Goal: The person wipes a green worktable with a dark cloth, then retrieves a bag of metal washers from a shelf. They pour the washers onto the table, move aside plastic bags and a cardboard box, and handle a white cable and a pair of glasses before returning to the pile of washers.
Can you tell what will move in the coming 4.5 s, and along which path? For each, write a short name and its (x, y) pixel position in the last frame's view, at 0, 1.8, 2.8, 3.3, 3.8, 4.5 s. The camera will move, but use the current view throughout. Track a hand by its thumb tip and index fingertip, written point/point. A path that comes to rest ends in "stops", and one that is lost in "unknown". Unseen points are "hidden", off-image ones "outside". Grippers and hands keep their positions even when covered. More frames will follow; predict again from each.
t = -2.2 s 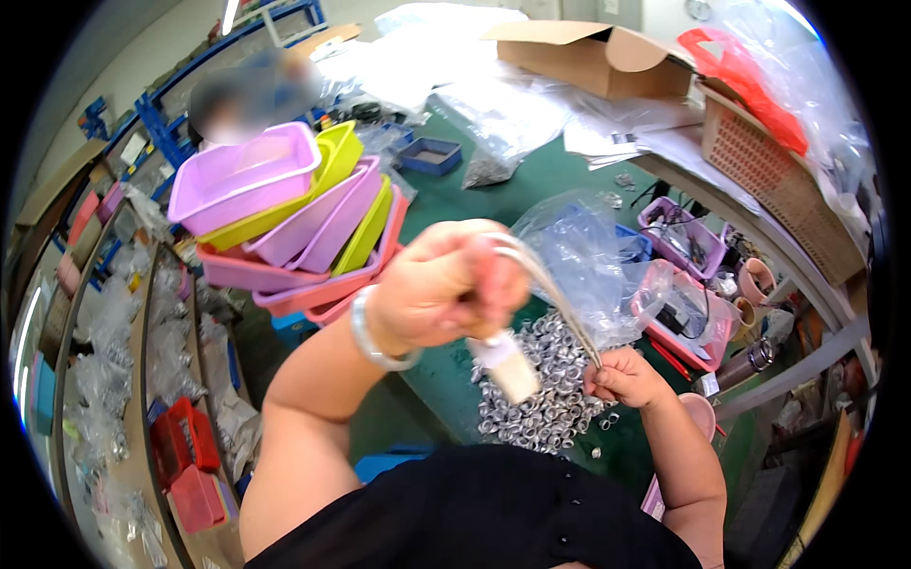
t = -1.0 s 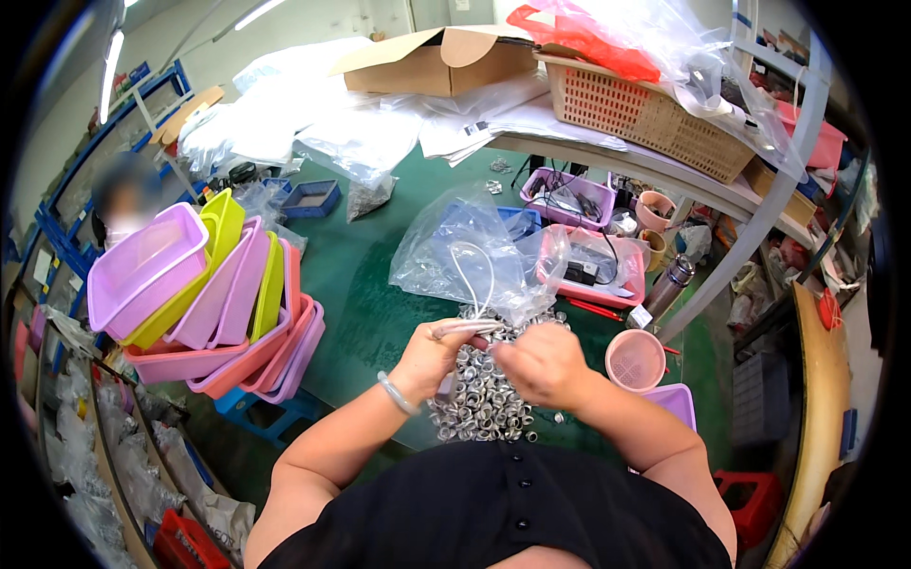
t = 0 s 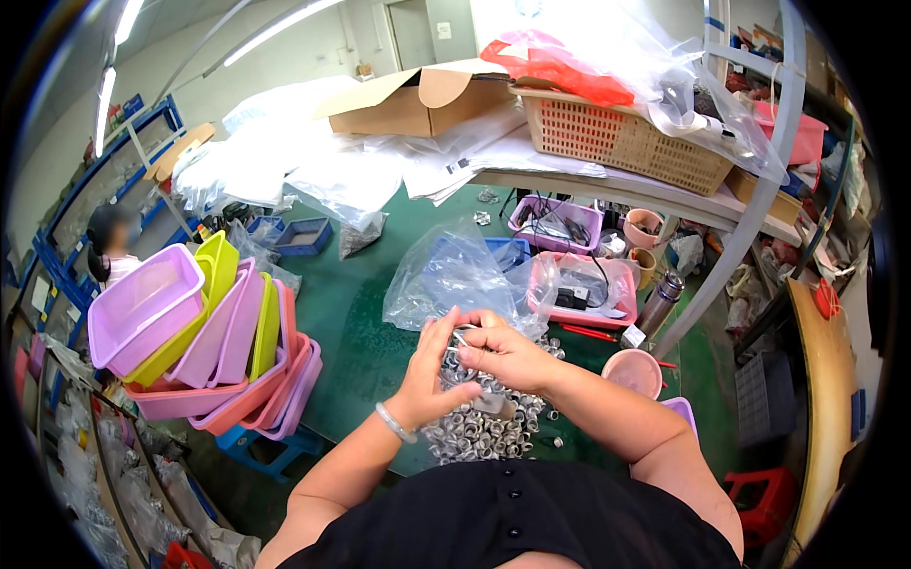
white cable with charger plug: (464, 367) (425, 30) (460, 77) hidden hidden hidden
brown cardboard box with lid: (420, 102) (418, 88) (391, 97) (387, 88) (393, 94) (420, 98)
black-handled tool with brown cardboard-like blades: hidden (533, 88) (533, 88) (533, 88) (533, 88) (498, 71)
left hand: (474, 377)/(459, 315) (418, 18)/(419, 8) (458, 77)/(454, 82) (389, 136)/(390, 133) (378, 134)/(372, 94) (423, 78)/(433, 58)
right hand: (461, 362)/(462, 365) outside (416, 24)/(434, 35) (424, 81)/(406, 108) (467, 119)/(489, 99) (489, 89)/(501, 77)

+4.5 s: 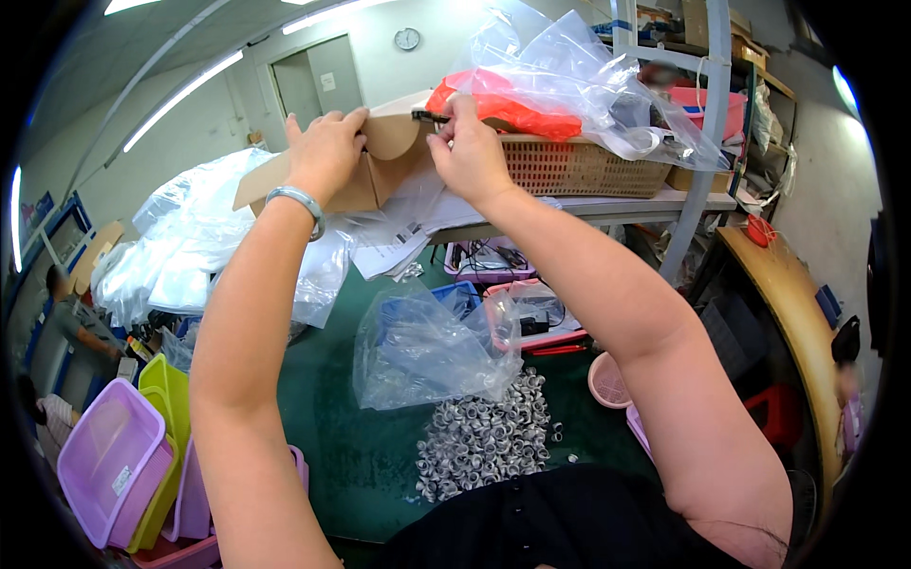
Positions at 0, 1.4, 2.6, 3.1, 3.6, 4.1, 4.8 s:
brown cardboard box with lid: (359, 162) (332, 166) stops
black-handled tool with brown cardboard-like blades: (434, 117) (523, 90) (538, 96) (539, 94) (542, 101) (551, 125) (567, 126)
red plastic bag: (510, 110) (510, 110) (511, 89) (509, 87) (514, 88) (514, 99) (516, 102)
bunch of clear plastic bags: (576, 83) (609, 63) (576, 56) (593, 72) (580, 63) (578, 61) (542, 50)
left hand: (356, 137)/(362, 112) (480, 141)/(488, 128) (498, 82)/(491, 81) (477, 74)/(472, 68) (477, 63)/(479, 53) (491, 79)/(478, 77) (552, 120)/(522, 126)
right hand: (434, 140)/(445, 124) (522, 72)/(528, 76) (560, 85)/(560, 84) (587, 82)/(585, 83) (591, 88)/(591, 90) (565, 125)/(565, 124) (565, 108)/(566, 103)

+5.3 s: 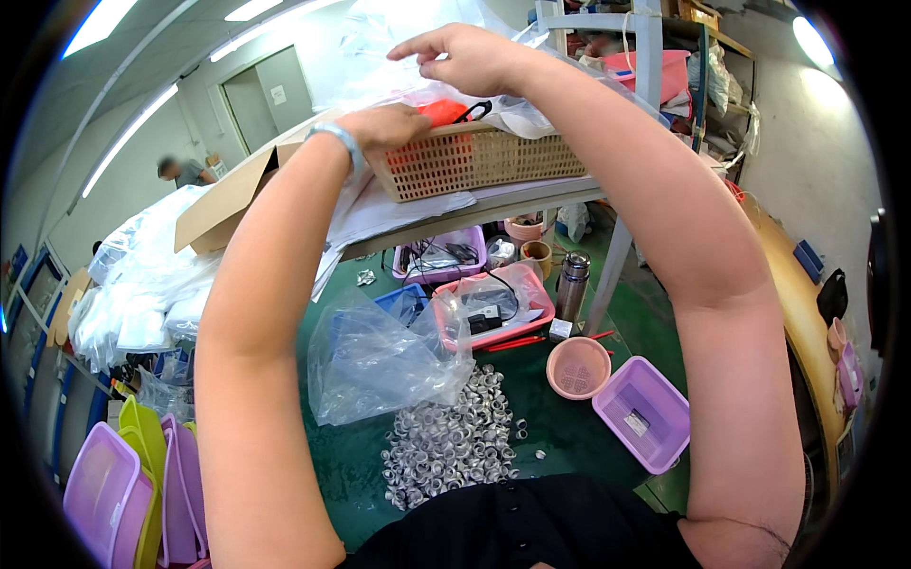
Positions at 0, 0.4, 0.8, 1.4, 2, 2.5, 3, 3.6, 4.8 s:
bunch of clear plastic bags: (413, 64) (459, 54) (474, 73) (481, 68) (484, 61) hidden hidden hidden hidden
left hand: (431, 126)/(419, 130) (403, 149)/(390, 142) (389, 126)/(392, 129) (415, 88)/(390, 71) (421, 114)/(413, 97) (395, 490)/(392, 503) outside (427, 564)/(438, 564) (397, 562)/(399, 564)
right hand: (429, 70)/(393, 62) (403, 132)/(406, 126) (411, 146)/(406, 142) (543, 155)/(525, 135) (516, 324)/(504, 313) (503, 414)/(513, 404) (505, 445)/(498, 445) (514, 560)/(519, 559) (499, 529)/(502, 525)

